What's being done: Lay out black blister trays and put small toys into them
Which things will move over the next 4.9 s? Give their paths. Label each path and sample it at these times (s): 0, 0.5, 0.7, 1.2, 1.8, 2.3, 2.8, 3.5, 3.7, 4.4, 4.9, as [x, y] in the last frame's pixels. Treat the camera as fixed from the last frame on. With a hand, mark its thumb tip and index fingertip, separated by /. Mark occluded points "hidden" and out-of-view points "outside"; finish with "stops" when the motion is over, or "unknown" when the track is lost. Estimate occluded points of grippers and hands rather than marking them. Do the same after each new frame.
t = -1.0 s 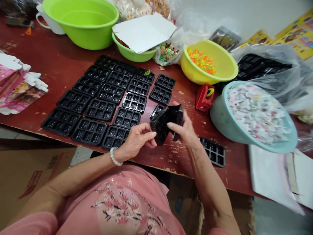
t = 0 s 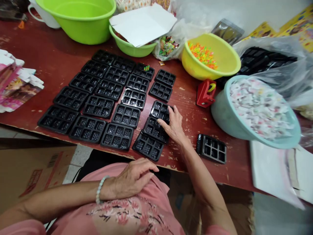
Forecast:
black blister tray: [161, 111] [158, 106] [155, 102] stops
black blister tray: [156, 129] [151, 119] stops
black blister tray: [148, 146] [151, 146] [151, 143] [151, 140] [151, 141] [154, 144] stops
stack of black blister trays: [212, 149] [212, 149] [212, 149] [212, 149] [212, 149] [202, 145] [186, 144] [212, 128] [227, 127] [244, 126] [239, 129]
left hand: [153, 173]/[158, 172] [151, 155]/[154, 138] [152, 153]/[154, 135] [150, 150]/[152, 132] [151, 149]/[155, 134] [175, 148]/[168, 155] outside [186, 143]/[176, 147] [190, 138]/[178, 141] [202, 135]/[184, 134] [204, 141]/[185, 133]
right hand: [158, 120]/[167, 106] [159, 91]/[168, 83] [154, 90]/[161, 84] [156, 81]/[165, 77] [177, 120]/[183, 102] [185, 148]/[200, 133] [166, 148]/[183, 122] [171, 150]/[190, 112] [185, 144]/[189, 110] [187, 143]/[201, 110] [190, 143]/[195, 111]

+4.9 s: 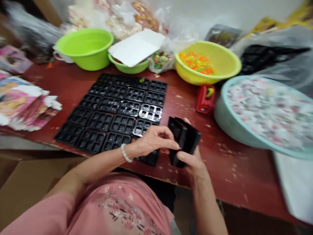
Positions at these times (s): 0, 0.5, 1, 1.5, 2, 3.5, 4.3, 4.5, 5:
stack of black blister trays: [186, 139] [174, 129] [211, 116] [208, 124] [185, 122] [190, 130] [206, 140] stops
black blister tray: [175, 136] [174, 128] [176, 106] [178, 89] stops
black blister tray: hidden hidden hidden hidden hidden hidden [183, 119] [175, 119] [177, 118]
left hand: [185, 150]/[171, 143] [179, 140]/[174, 131] [174, 107]/[169, 108] [179, 98]/[179, 96] [185, 127]/[178, 129] [192, 134]/[184, 135] [177, 125]/[172, 123] [174, 122]/[170, 122] [177, 115]/[176, 105]
right hand: [175, 153]/[185, 119] [175, 139]/[183, 116] [194, 126]/[217, 105] [192, 131]/[215, 113] [177, 129]/[201, 110] [178, 136]/[200, 115] [194, 146]/[216, 131] [193, 145]/[211, 130] [196, 144]/[214, 131]

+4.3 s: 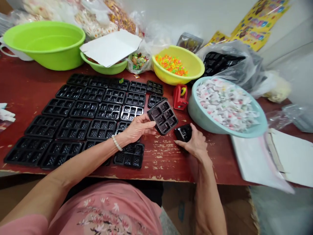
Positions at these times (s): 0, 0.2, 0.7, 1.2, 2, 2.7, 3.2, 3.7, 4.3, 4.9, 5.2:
stack of black blister trays: [184, 134] [182, 134] [183, 134] [184, 135] [184, 135] [184, 135] [167, 135] [160, 139] [189, 144] [167, 155] [190, 152]
black blister tray: [163, 117] [157, 117] [159, 116] [156, 115] stops
left hand: [158, 123]/[154, 121] [156, 120]/[152, 121] [158, 113]/[156, 104] [159, 96]/[153, 86] [137, 98]/[130, 88] [114, 97]/[110, 89] [169, 141]/[162, 146] [160, 148]/[152, 150] [160, 146]/[157, 144] [169, 172]/[159, 173] [158, 162]/[151, 161]
right hand: [175, 140]/[191, 124] [175, 140]/[188, 124] [177, 138]/[190, 124] [177, 137]/[191, 126] [177, 137]/[191, 125] [177, 138]/[189, 125] [157, 143]/[170, 118] [151, 155]/[161, 120] [180, 147]/[199, 128] [157, 177]/[167, 136] [178, 157]/[195, 134]

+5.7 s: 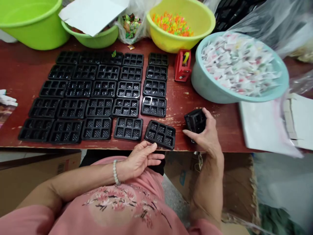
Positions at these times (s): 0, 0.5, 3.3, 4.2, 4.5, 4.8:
stack of black blister trays: [196, 122] [177, 118] hidden [30, 79] [28, 79] [12, 79]
black blister tray: [160, 134] [153, 129] hidden hidden hidden hidden
stack of flat pink printed cartons: [6, 104] [6, 104] outside outside stops
left hand: [158, 144]/[153, 146] [166, 150]/[164, 148] [12, 104]/[21, 98] [24, 84]/[34, 95] [26, 87]/[35, 92] [2, 81]/[17, 95]
right hand: [183, 129]/[203, 108] [170, 125]/[186, 105] unknown

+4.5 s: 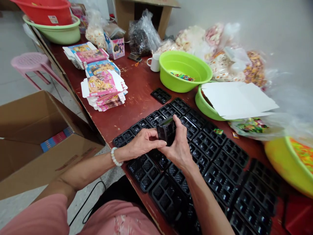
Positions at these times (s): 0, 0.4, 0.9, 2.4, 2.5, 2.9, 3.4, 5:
stack of black blister trays: [167, 131] [163, 129] [188, 120] [154, 119] [150, 119] [145, 117] hidden [154, 124]
black blister tray: hidden hidden hidden [143, 117] [143, 118] [116, 120] [127, 108] [128, 107]
left hand: [166, 142]/[162, 144] [166, 138]/[154, 140] [147, 101]/[139, 103] [146, 123]/[139, 124] [146, 127]/[139, 128] [115, 125]/[113, 125] [125, 108]/[119, 110] [113, 118]/[109, 123]
right hand: [157, 142]/[173, 114] [152, 144]/[166, 112] [171, 126]/[195, 103] [145, 132]/[161, 102] [137, 131]/[152, 102] [128, 125]/[143, 96] unknown

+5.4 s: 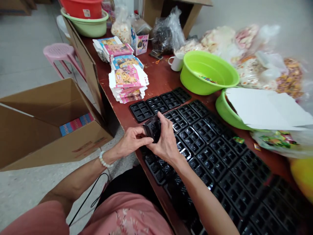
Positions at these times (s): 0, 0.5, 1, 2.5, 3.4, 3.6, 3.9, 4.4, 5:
stack of black blister trays: [154, 129] [161, 115] [162, 116] outside outside outside outside outside outside
black blister tray: [148, 132] [127, 120] [134, 116] hidden hidden hidden hidden hidden hidden
left hand: [155, 140]/[151, 141] [122, 119]/[122, 120] [131, 115]/[124, 122] outside outside outside outside outside outside
right hand: [145, 141]/[158, 112] [147, 126]/[160, 100] [151, 121]/[163, 99] outside unknown

